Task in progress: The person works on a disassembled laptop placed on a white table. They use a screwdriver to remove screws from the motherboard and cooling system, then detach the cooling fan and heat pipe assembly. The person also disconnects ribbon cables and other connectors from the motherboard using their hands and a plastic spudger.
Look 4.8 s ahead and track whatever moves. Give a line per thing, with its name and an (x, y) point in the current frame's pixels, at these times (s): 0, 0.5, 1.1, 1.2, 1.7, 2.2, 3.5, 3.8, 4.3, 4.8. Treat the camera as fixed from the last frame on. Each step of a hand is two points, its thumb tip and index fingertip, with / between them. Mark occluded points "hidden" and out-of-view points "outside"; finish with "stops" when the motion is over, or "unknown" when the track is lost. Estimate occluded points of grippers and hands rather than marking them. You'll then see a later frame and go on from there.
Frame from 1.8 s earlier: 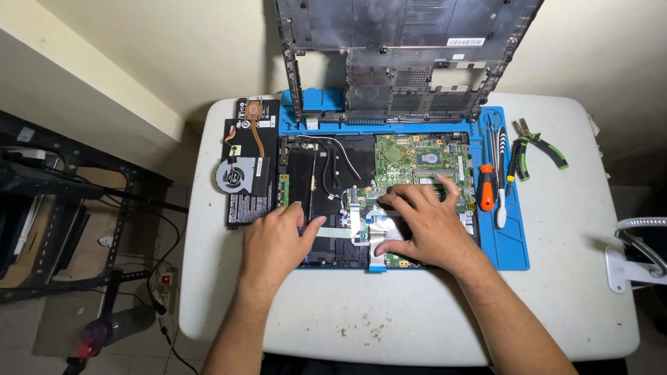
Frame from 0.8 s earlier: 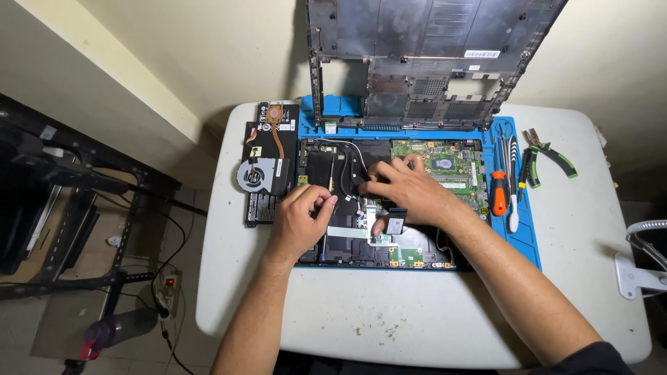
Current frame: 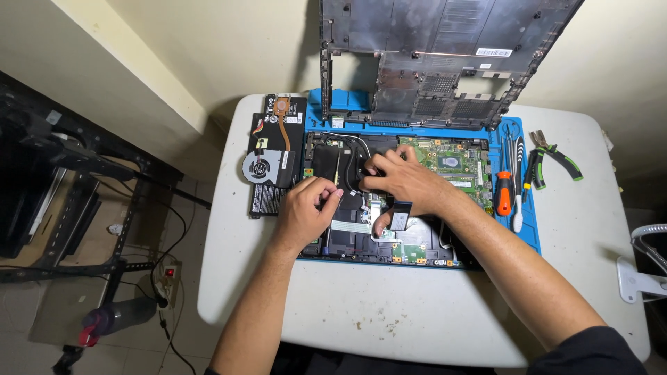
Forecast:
right hand: (376, 238)/(369, 191) (377, 237)/(375, 189) (371, 231)/(374, 186) (364, 211)/(374, 181) (369, 195)/(369, 186) (364, 189)/(366, 185) (385, 205)/(384, 201) (384, 206)/(382, 202) (384, 205)/(381, 201) (408, 186)/(406, 176)

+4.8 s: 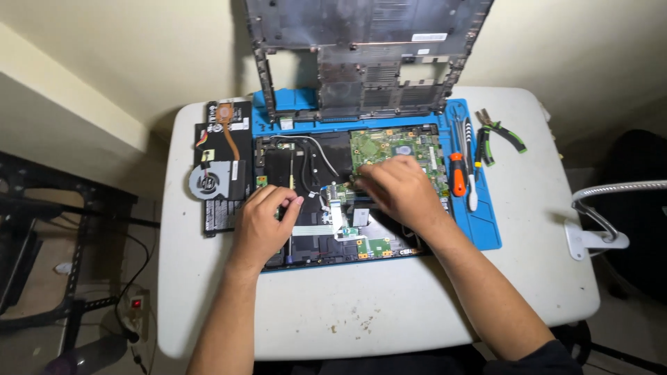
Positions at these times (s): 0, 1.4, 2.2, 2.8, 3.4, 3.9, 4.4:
metal spudger: (464, 146) hidden (354, 212) (307, 246) (314, 261) stops
left hand: (298, 199)/(296, 204) (299, 201)/(297, 207) (333, 233)/(323, 201) (323, 223)/(328, 222) (329, 232)/(326, 245) stops
right hand: (364, 182)/(360, 173) (466, 113)/(469, 116) (376, 164)/(372, 167) (344, 211)/(341, 198) (350, 209)/(346, 194) stops

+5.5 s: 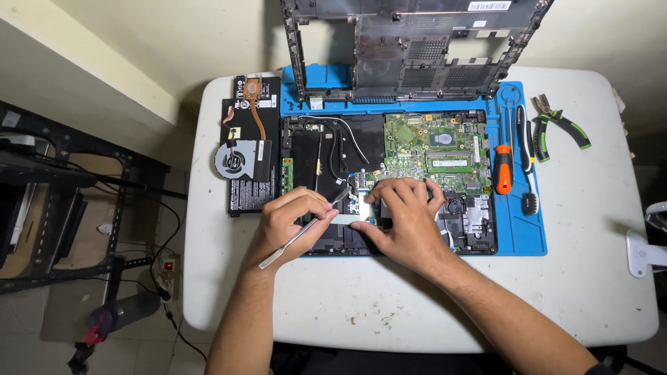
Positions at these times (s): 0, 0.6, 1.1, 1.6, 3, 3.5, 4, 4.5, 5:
metal spudger: (305, 228) (302, 232) (287, 223) (285, 225) (370, 238) (383, 231) (383, 228) stops
long pale flat ribbon cable: (343, 220) (339, 221) (329, 217) (334, 220) (326, 218) stops
left hand: (331, 211)/(324, 222) (329, 211)/(323, 223) (314, 199)/(308, 210) (315, 200)/(305, 212) (395, 209)/(387, 224) (400, 206)/(391, 223) (399, 204)/(391, 221) (399, 202)/(391, 221) (394, 208)/(382, 223)
right hand: (359, 224)/(370, 203) (363, 221)/(362, 217) (359, 219)/(357, 213) (367, 217)/(365, 219) (390, 233)/(420, 181) (393, 233)/(418, 186) (392, 234)/(418, 186) (392, 234)/(418, 186) (392, 235)/(413, 193)

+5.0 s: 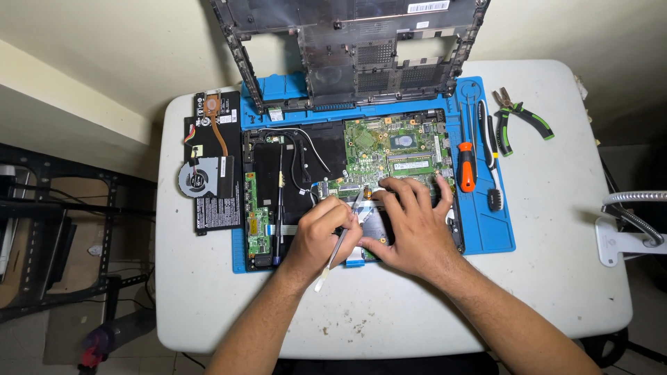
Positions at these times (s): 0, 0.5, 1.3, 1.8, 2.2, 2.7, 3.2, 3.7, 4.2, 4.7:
metal spudger: (341, 239) (337, 241) (364, 239) (366, 236) (366, 236) (362, 240) (357, 242) (366, 242) (361, 247) (371, 240)
left hand: (355, 216)/(344, 232) (355, 218)/(346, 232) (380, 218)/(372, 231) (382, 215)/(373, 230) (383, 214)/(372, 232) (380, 216)/(370, 234) (376, 218)/(364, 234) (377, 223)/(365, 235) (375, 224)/(364, 238) (388, 213)/(379, 227)
right hand: (358, 242)/(376, 198) (361, 239)/(373, 205) (398, 219)/(408, 181) (397, 220)/(409, 183) (397, 220)/(408, 183) (396, 219)/(409, 187) (394, 204)/(395, 204) (398, 205)/(399, 203) (394, 210)/(400, 205) (420, 186)/(418, 183)

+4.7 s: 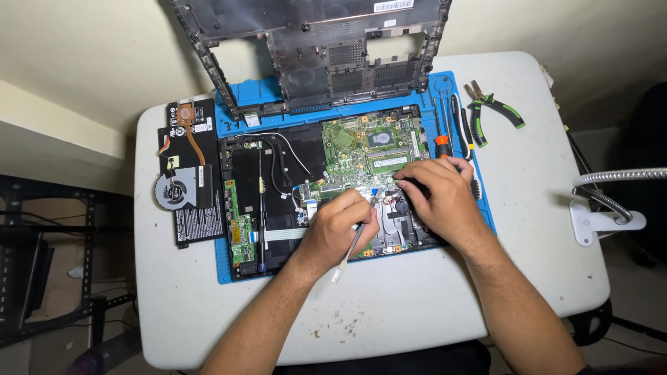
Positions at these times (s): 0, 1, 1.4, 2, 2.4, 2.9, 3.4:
metal spudger: (355, 240) (352, 241) (356, 241) (351, 239) (351, 245) (327, 254) (306, 251)
left hand: (371, 211)/(362, 226) (371, 210)/(360, 229) (370, 219)/(359, 233) (370, 220)/(357, 232) (368, 224)/(357, 237) (352, 214)/(347, 230) (326, 197)/(324, 211)
right hand: (400, 182)/(398, 179) (396, 185)/(396, 181) (391, 195)/(391, 195) (386, 201)/(386, 204) (383, 209)/(383, 209) (429, 157)/(420, 153) (448, 148)/(442, 138)

